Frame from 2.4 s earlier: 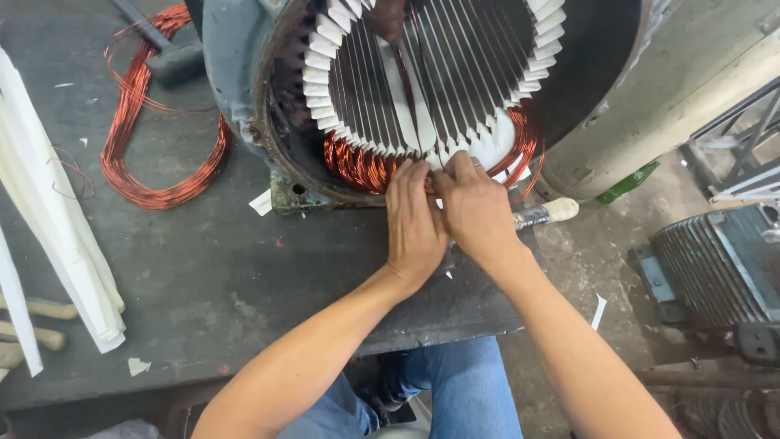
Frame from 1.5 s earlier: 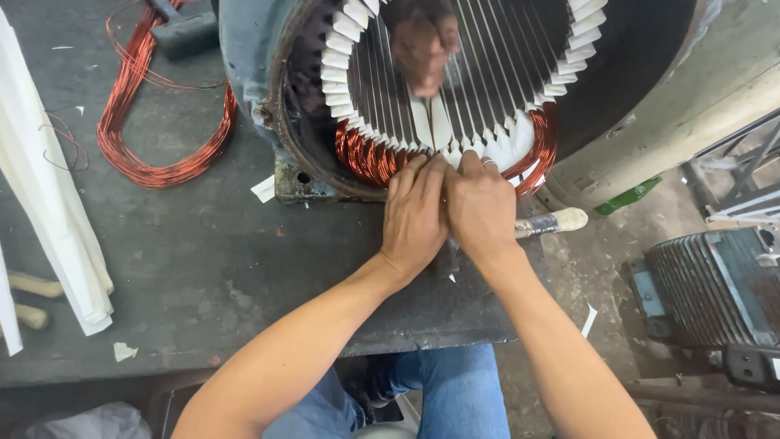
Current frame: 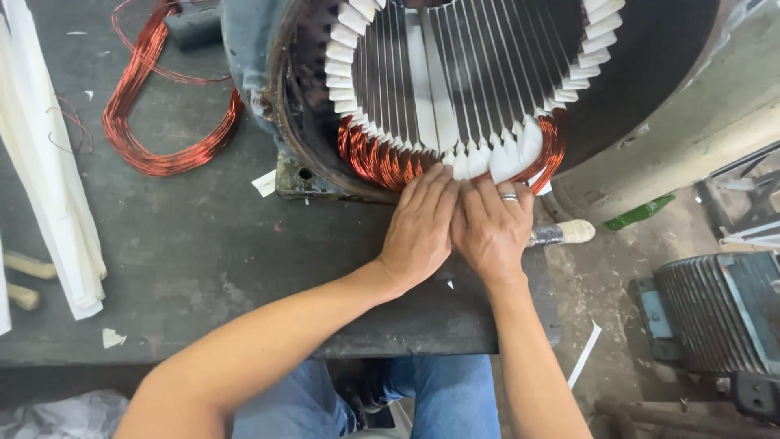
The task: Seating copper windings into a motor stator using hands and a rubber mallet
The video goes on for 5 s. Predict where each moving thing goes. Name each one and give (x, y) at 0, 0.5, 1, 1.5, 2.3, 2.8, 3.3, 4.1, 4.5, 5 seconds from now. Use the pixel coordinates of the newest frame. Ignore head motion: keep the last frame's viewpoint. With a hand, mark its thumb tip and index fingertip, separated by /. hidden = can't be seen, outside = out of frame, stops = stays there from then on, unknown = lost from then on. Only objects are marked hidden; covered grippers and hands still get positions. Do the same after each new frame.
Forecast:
pair of white insulation paper strips: (429, 80) (429, 80) (429, 80) (429, 80) (429, 80) (387, 74) (366, 79) (520, 367) (484, 396) (454, 336)
left hand: (454, 205)/(459, 183) (447, 209)/(461, 183) (445, 209)/(461, 184) (445, 209)/(460, 183) (445, 206)/(461, 180) (443, 209)/(457, 175) (447, 210)/(459, 175) (451, 192)/(443, 199) (454, 189)/(454, 187) (453, 188)/(420, 204)
right hand: (461, 187)/(462, 187) (460, 189)/(464, 189) (458, 191)/(465, 190) (460, 188)/(464, 188) (460, 185)/(464, 187) (437, 115)/(426, 94) (425, 108)/(432, 112) (605, 432)/(594, 402) (578, 420)/(562, 397) (523, 399)/(526, 374)

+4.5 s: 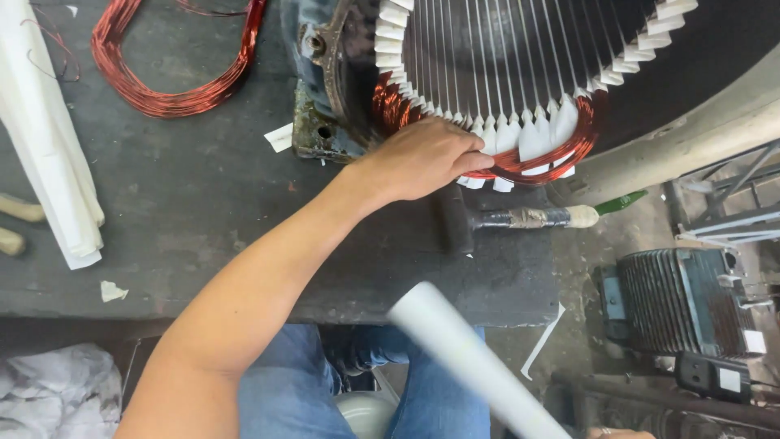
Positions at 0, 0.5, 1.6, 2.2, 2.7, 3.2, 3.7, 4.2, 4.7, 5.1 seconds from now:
pair of white insulation paper strips: (481, 366) (465, 310) (420, 282) (429, 292) stops
left hand: (490, 163)/(482, 162) (488, 162)/(449, 175) (485, 189)/(482, 156) (480, 185)/(482, 152) (487, 198)/(492, 161) (534, 189)/(506, 171) (533, 183)/(504, 174) (528, 177)/(501, 165) (506, 178)/(504, 153) (517, 170)/(500, 164)
right hand: (563, 391)/(549, 370) (523, 371)/(526, 348) (433, 341)/(437, 307) (527, 219)/(539, 158) (506, 185)/(541, 177) (547, 180)/(572, 158) (536, 178)/(564, 154) (540, 169)/(564, 145) (566, 167)/(588, 151) (569, 145)/(584, 150)

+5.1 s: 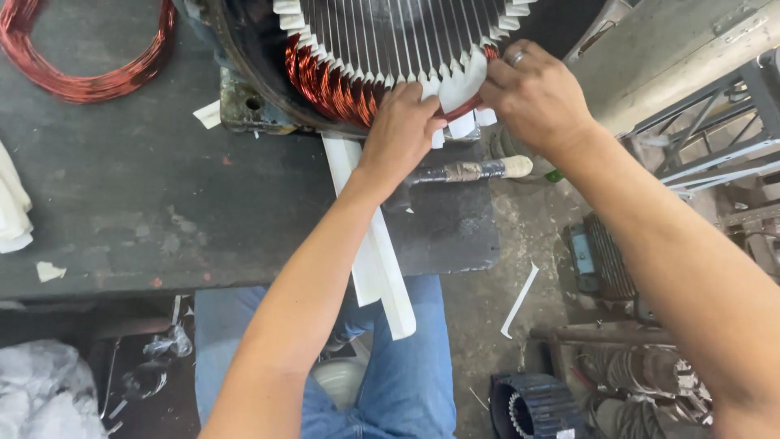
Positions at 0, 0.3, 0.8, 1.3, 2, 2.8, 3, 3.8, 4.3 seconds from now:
black rubber mallet with taped handle: (448, 173) (448, 173) (473, 204) (489, 156) (511, 111) (435, 121) (600, 80) (453, 129) (502, 70)
left hand: (447, 118)/(432, 115) (464, 115)/(440, 109) (473, 105)/(448, 101) (458, 131)/(450, 149) (458, 121)/(462, 120) (479, 164)/(495, 127) (478, 188)/(498, 123) (469, 170)/(489, 126) (465, 190)/(491, 128)
right hand: (488, 87)/(502, 90) (494, 108)/(501, 113) (473, 219)/(485, 203) (522, 184)/(493, 164) (524, 146)/(517, 103) (452, 159)/(443, 115) (621, 104)/(626, 53) (460, 125)/(448, 114) (506, 130)/(508, 66)

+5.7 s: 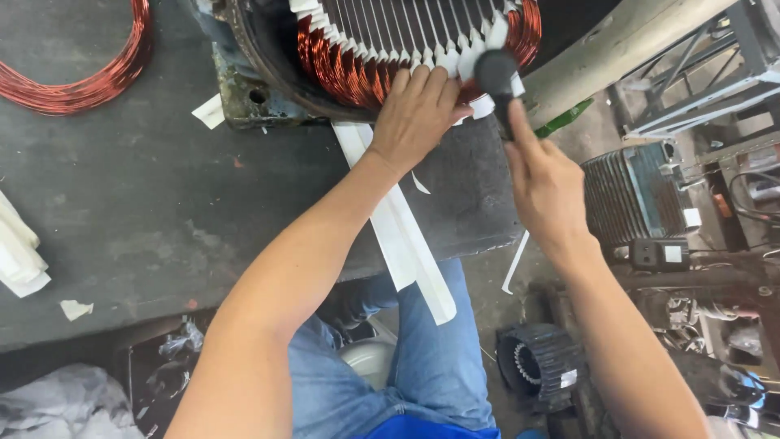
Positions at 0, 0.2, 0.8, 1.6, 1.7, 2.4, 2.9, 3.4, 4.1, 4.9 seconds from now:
black rubber mallet with taped handle: (505, 112) (494, 116) (520, 118) (532, 90) (550, 86) (555, 152) (488, 128) (491, 204) (483, 201) (483, 201)
left hand: (473, 109)/(448, 89) (473, 106)/(451, 82) (473, 100)/(441, 92) (472, 103)/(443, 88) (469, 102)/(442, 86) (414, 80)/(413, 74) (436, 106)/(426, 93) (452, 106)/(433, 91) (467, 99)/(433, 89) (488, 144)/(479, 70)
right hand: (514, 153)/(522, 109) (504, 154)/(506, 112) (530, 149)/(532, 110) (543, 127)/(551, 83) (550, 139)/(560, 88) (557, 206)/(561, 155) (506, 170)/(517, 128) (490, 211)/(489, 185) (476, 75)/(512, 66) (494, 178)/(502, 159)

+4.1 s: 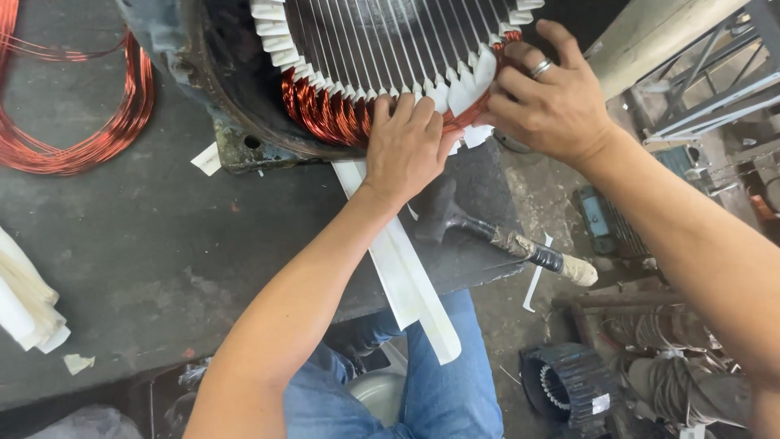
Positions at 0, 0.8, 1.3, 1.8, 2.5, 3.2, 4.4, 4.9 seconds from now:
left hand: (465, 131)/(430, 123) (489, 174)/(474, 104) (525, 124)/(524, 48) (518, 125)/(525, 55) (507, 133)/(515, 71) (438, 44)/(410, 78) (443, 55)/(417, 78) (444, 55)/(417, 78)
right hand: (470, 111)/(507, 100) (498, 208)/(506, 187) (502, 207)/(505, 195) (501, 206)/(501, 207) stops

